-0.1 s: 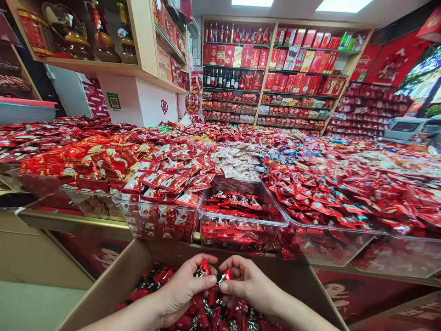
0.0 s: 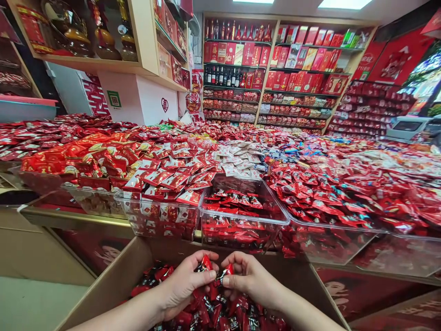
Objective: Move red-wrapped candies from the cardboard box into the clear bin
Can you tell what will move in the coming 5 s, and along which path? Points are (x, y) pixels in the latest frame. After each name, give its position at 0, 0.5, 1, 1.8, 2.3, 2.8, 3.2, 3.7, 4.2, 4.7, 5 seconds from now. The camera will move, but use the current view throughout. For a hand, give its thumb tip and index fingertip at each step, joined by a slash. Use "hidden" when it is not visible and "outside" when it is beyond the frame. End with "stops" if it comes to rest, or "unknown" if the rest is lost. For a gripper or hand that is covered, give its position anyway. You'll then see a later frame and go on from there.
handful of red and black candies: (204, 267) (206, 268) (206, 271) (205, 273) (206, 273) (206, 272) (210, 270) (208, 268) (207, 274) stops
left hand: (216, 274)/(217, 259) (214, 277)/(217, 258) (217, 279)/(216, 269) (213, 283)/(217, 274) (207, 283)/(217, 270) (206, 282)/(215, 271) (204, 282)/(215, 273) (204, 280)/(214, 272) (203, 288)/(214, 278) stops
right hand: (223, 283)/(224, 269) (226, 270)/(225, 266) (225, 271)/(224, 268) (223, 275)/(222, 272) (224, 278)/(221, 274) unknown

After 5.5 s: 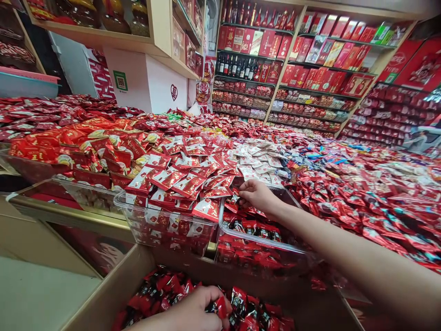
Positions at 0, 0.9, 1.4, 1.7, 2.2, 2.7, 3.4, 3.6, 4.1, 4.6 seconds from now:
handful of red and black candies: (220, 308) (220, 316) (222, 319) (222, 321) (224, 312) (222, 316) (222, 319) (221, 320) (223, 324) (221, 324)
left hand: (215, 330)/(228, 313) outside/(230, 325) outside/(230, 328) outside/(229, 329) (225, 329)/(230, 315) (226, 329)/(229, 317) outside/(229, 320) outside/(228, 319) outside/(229, 325) outside/(227, 328)
right hand: (239, 194)/(242, 191) (233, 198)/(235, 196) (231, 204)/(235, 201) (231, 208)/(234, 203) (238, 194)/(237, 195) (230, 212)/(225, 201) (234, 203)/(231, 199) (229, 208)/(226, 202) (238, 187)/(233, 187) (245, 194)/(242, 194)

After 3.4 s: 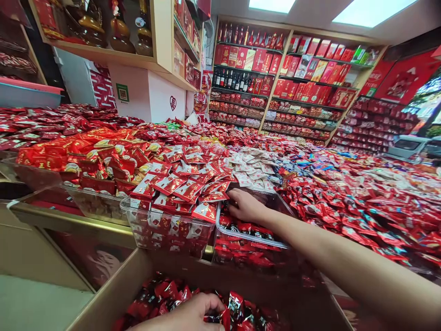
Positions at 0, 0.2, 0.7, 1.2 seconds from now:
right hand: (230, 207)/(227, 203) (226, 212)/(222, 207) (234, 192)/(229, 193) (240, 198)/(237, 199)

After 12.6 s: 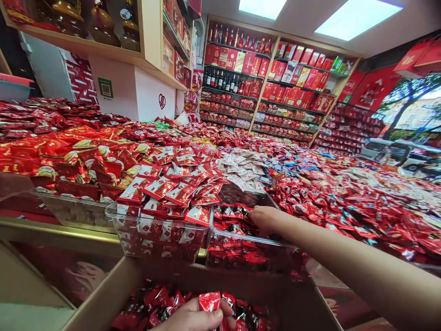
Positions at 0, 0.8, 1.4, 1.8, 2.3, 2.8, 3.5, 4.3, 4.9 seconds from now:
red and black wrapped candy: hidden (206, 309) (206, 308) (211, 295) (220, 307) (227, 297) (222, 316) hidden hidden
red and black wrapped candy: hidden hidden hidden (200, 324) outside (203, 330) outside outside (219, 319)
right hand: (264, 237)/(257, 228) (251, 227)/(249, 216) (254, 207)/(248, 207) (239, 297)/(238, 299) (230, 315)/(231, 314) (238, 300)/(233, 300) outside (258, 211)/(257, 214) (248, 273)/(248, 275)

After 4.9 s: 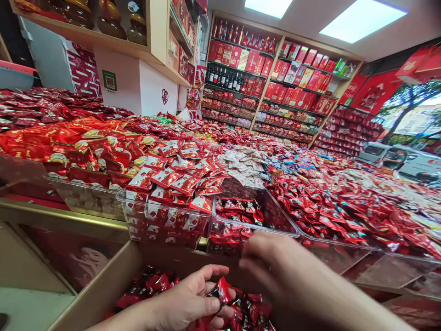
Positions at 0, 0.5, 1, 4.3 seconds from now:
red and black wrapped candy: (219, 294) (224, 294) (234, 289) hidden
left hand: (225, 306)/(230, 273) (226, 284)/(230, 269) (224, 284)/(225, 272) unknown
right hand: (247, 253)/(247, 256) (235, 281)/(236, 288) (244, 272)/(240, 273) unknown

